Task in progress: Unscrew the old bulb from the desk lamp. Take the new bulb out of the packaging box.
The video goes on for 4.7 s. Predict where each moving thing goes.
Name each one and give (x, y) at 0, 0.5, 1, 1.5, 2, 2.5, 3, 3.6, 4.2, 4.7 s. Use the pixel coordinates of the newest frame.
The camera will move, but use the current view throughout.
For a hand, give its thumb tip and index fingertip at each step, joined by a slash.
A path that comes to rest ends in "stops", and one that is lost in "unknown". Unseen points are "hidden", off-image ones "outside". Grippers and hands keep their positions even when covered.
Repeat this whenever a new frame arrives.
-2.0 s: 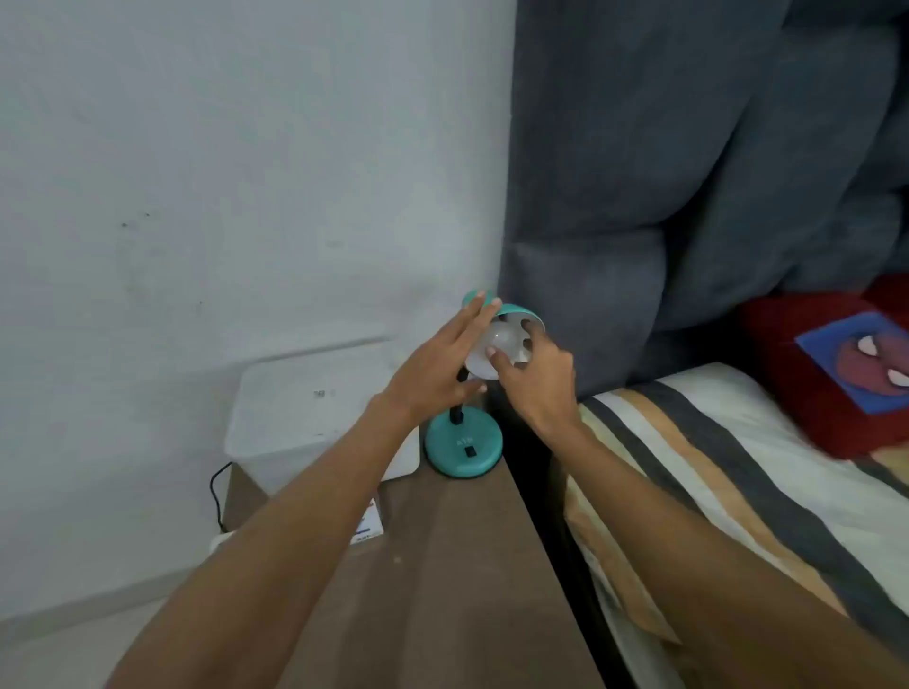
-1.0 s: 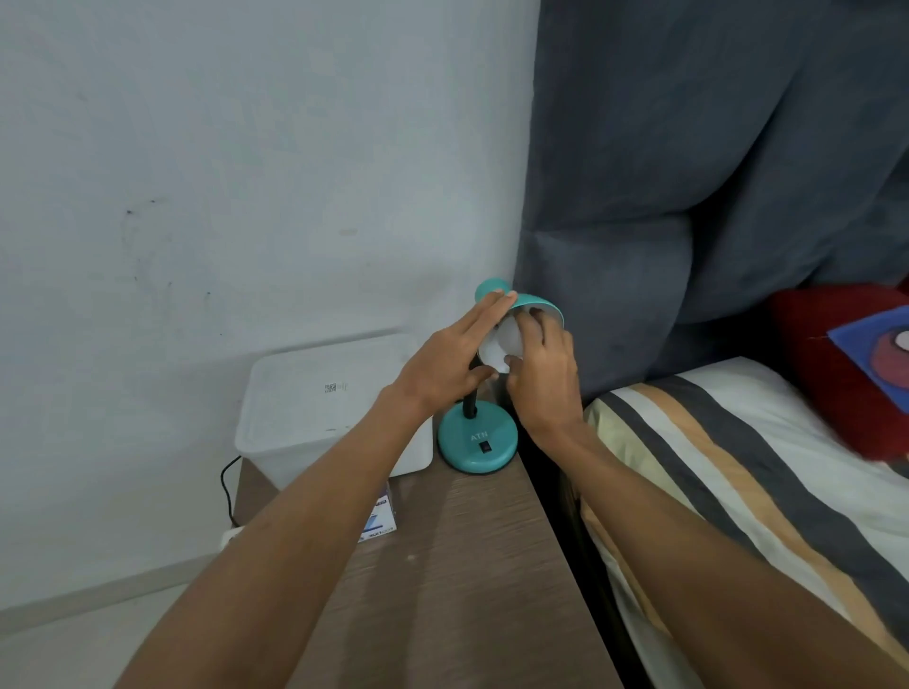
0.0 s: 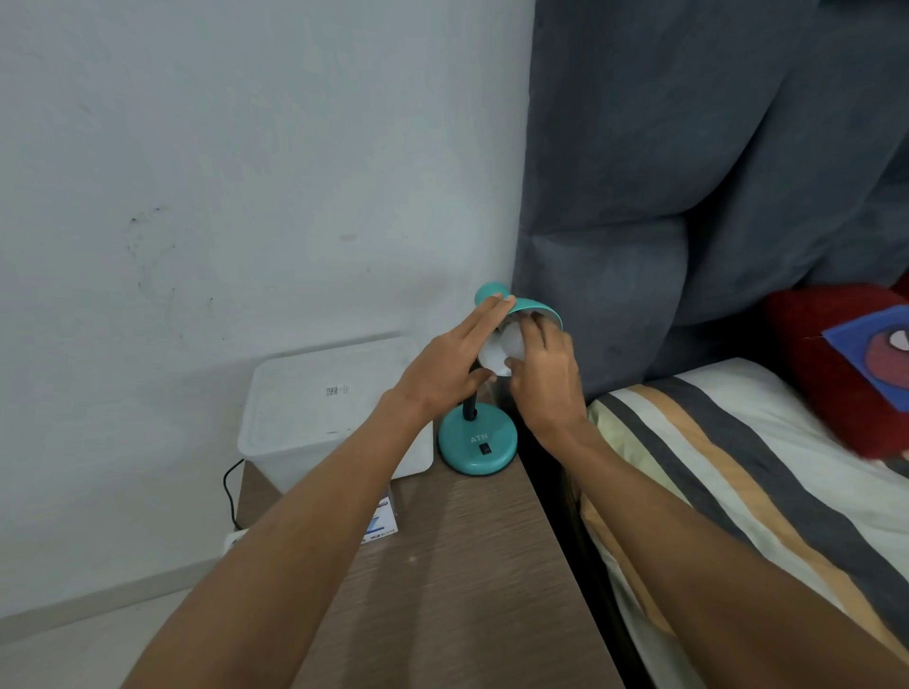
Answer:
white light bulb: (513, 342) (513, 342) (514, 342) (511, 344) (515, 345) (517, 342) (518, 343) (575, 370) (460, 641) (399, 588)
purple and white bulb carton: (381, 517) (381, 517) (381, 517) (381, 517) (381, 517) (381, 517) (381, 517) (381, 517) (381, 517) (365, 503)
left hand: (493, 374)/(511, 298) (491, 373)/(511, 298) (490, 375)/(511, 298) (490, 371)/(509, 296) (491, 374)/(511, 299) (492, 375)/(510, 299) (489, 373)/(509, 298) (490, 381)/(503, 294) (392, 503)/(352, 444) (377, 521)/(346, 466)
right hand: (509, 366)/(524, 316) (500, 364)/(527, 314) (506, 363)/(527, 318) (505, 366)/(527, 316) (505, 359)/(532, 321) (515, 376)/(522, 322) (519, 377)/(521, 325) (529, 381)/(538, 330) (480, 498)/(482, 444) (452, 532)/(456, 501)

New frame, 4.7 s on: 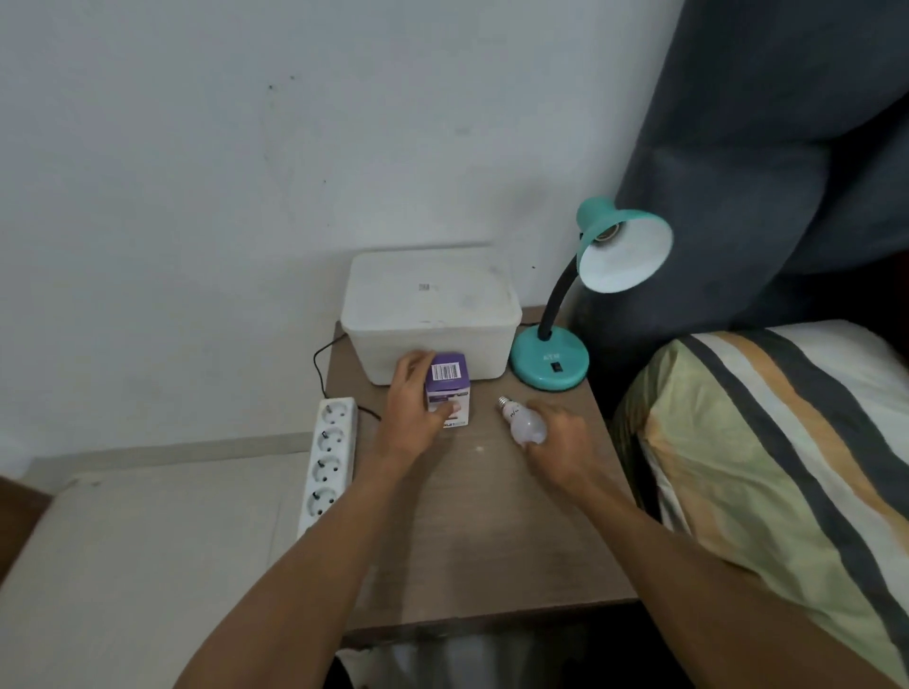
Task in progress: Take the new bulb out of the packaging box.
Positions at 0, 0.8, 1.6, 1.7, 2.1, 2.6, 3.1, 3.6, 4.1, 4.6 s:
white light bulb: (525, 423) (459, 428) stops
white light bulb: hidden hidden (447, 397) (447, 397) (446, 398) (436, 388) (438, 386) (474, 343) (485, 401) (485, 397)
right hand: (523, 430)/(528, 405) (461, 396)/(446, 386) (462, 331)/(479, 337) (461, 335)/(475, 340) (456, 391)/(432, 391) (442, 387)/(432, 379) (443, 385)/(436, 370) (487, 302)/(474, 292) (454, 365)/(456, 358) (453, 393)/(460, 383)

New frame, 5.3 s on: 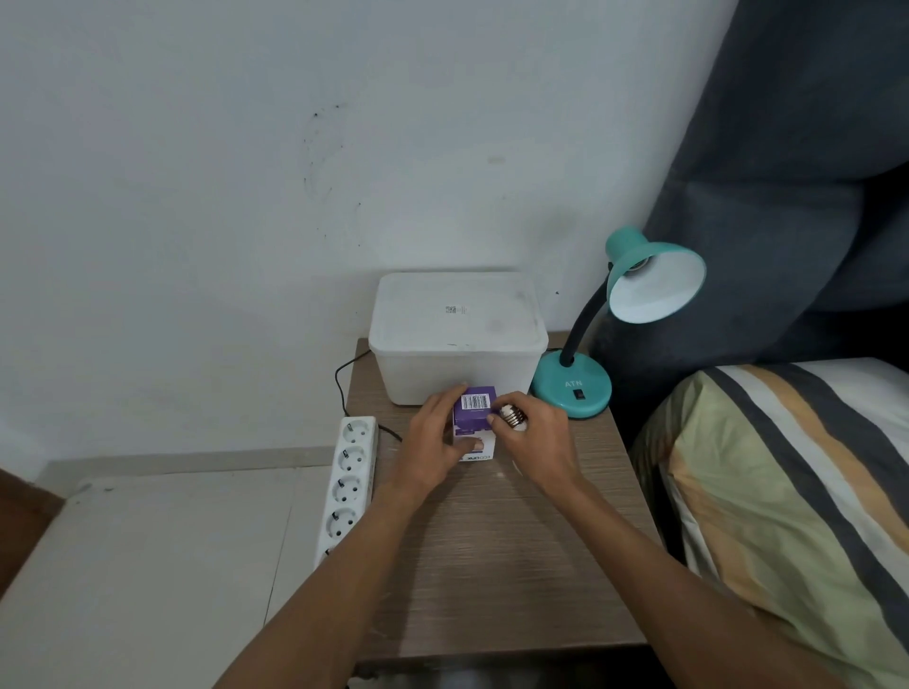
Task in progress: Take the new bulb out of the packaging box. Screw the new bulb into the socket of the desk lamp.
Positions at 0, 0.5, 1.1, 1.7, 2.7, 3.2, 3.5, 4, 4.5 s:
white light bulb: (517, 423) (519, 420) (508, 437) (548, 404) (678, 300) (650, 292) (649, 285) (660, 282) (657, 286)
purple and white bulb carton: (474, 423) (475, 421) (475, 423) (467, 403) (486, 428) stops
left hand: (479, 446)/(463, 387) (480, 444)/(462, 384) (474, 438)/(463, 383) (465, 423)/(454, 375) (625, 335)/(638, 236) (620, 318)/(648, 244) stops
right hand: (490, 418)/(493, 406) (490, 410)/(494, 401) (489, 431)/(491, 416) (529, 393)/(535, 379) (678, 279)/(674, 271) (635, 303)/(667, 267) (640, 309)/(664, 258) (652, 287)/(681, 259) (650, 295)/(675, 260)

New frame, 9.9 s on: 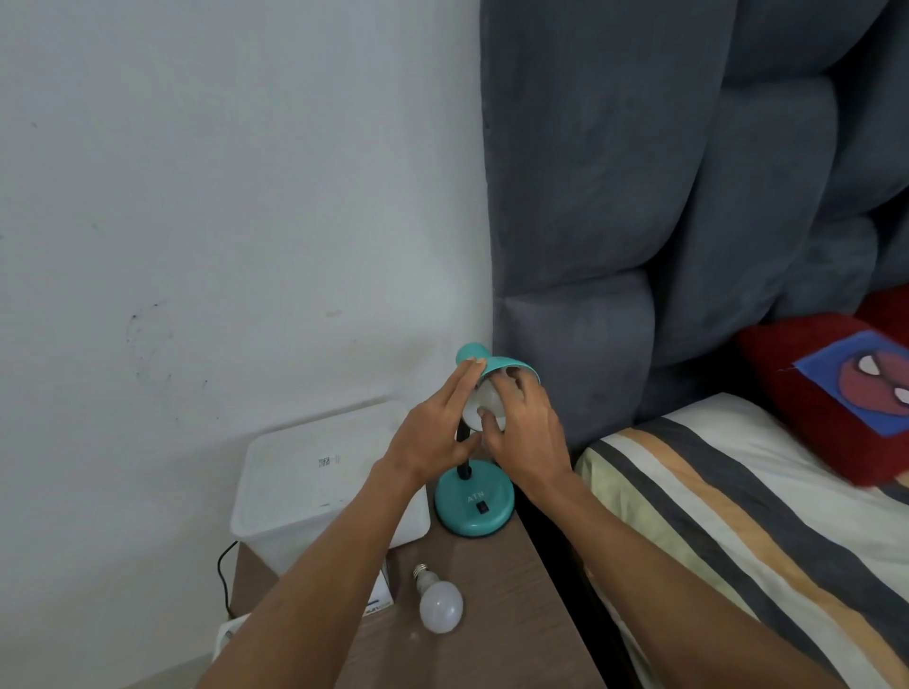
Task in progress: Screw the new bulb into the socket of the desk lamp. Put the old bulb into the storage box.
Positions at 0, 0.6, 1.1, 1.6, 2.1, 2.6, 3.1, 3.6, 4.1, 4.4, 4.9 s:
white storage box lid: (327, 462) (327, 462) (327, 462) (326, 462) (329, 463) (317, 448) (336, 609) outside outside stops
left hand: (492, 432)/(478, 361) (489, 433)/(480, 361) (434, 441)/(411, 382) (291, 482)/(247, 455) (300, 488)/(253, 456) (288, 475)/(234, 439) (298, 666)/(224, 598) outside outside outside/(276, 687) (295, 510)/(221, 478)
right hand: (485, 413)/(494, 372) (485, 407)/(504, 372) (460, 419)/(465, 387) (376, 457)/(399, 423) (374, 458)/(395, 421) (366, 441)/(388, 403) (401, 605)/(428, 539) outside outside outside/(470, 647) (404, 598)/(421, 559)

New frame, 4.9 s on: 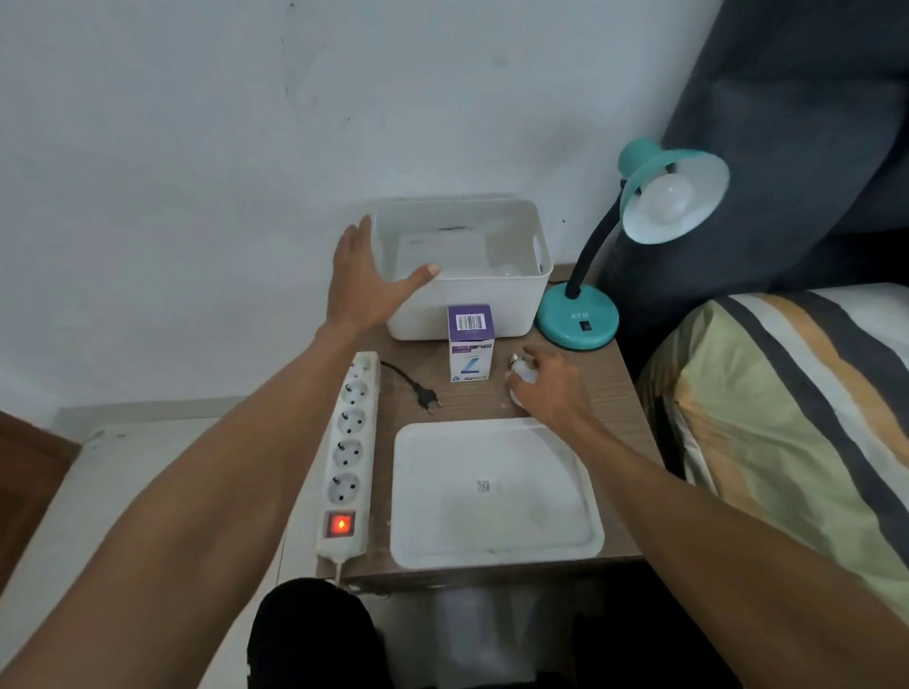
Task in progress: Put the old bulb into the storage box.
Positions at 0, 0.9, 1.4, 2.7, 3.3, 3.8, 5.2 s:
white light bulb: (523, 376) (501, 246) (465, 256) (463, 272) (463, 272) (463, 272) hidden
white storage box lid: (491, 490) (491, 490) (491, 490) (493, 489) (494, 484) (490, 407) (458, 239)
left hand: (434, 265)/(361, 223) (450, 274)/(405, 225) (449, 273)/(402, 224) (473, 484)/(416, 435) (482, 502)/(416, 456) (474, 436)/(407, 388) (439, 247)/(394, 216)
right hand: (508, 373)/(525, 349) (487, 247)/(492, 213) (445, 270)/(457, 243) (534, 474)/(549, 440) (538, 499)/(566, 463) (547, 416)/(575, 376) (501, 232)/(525, 215)

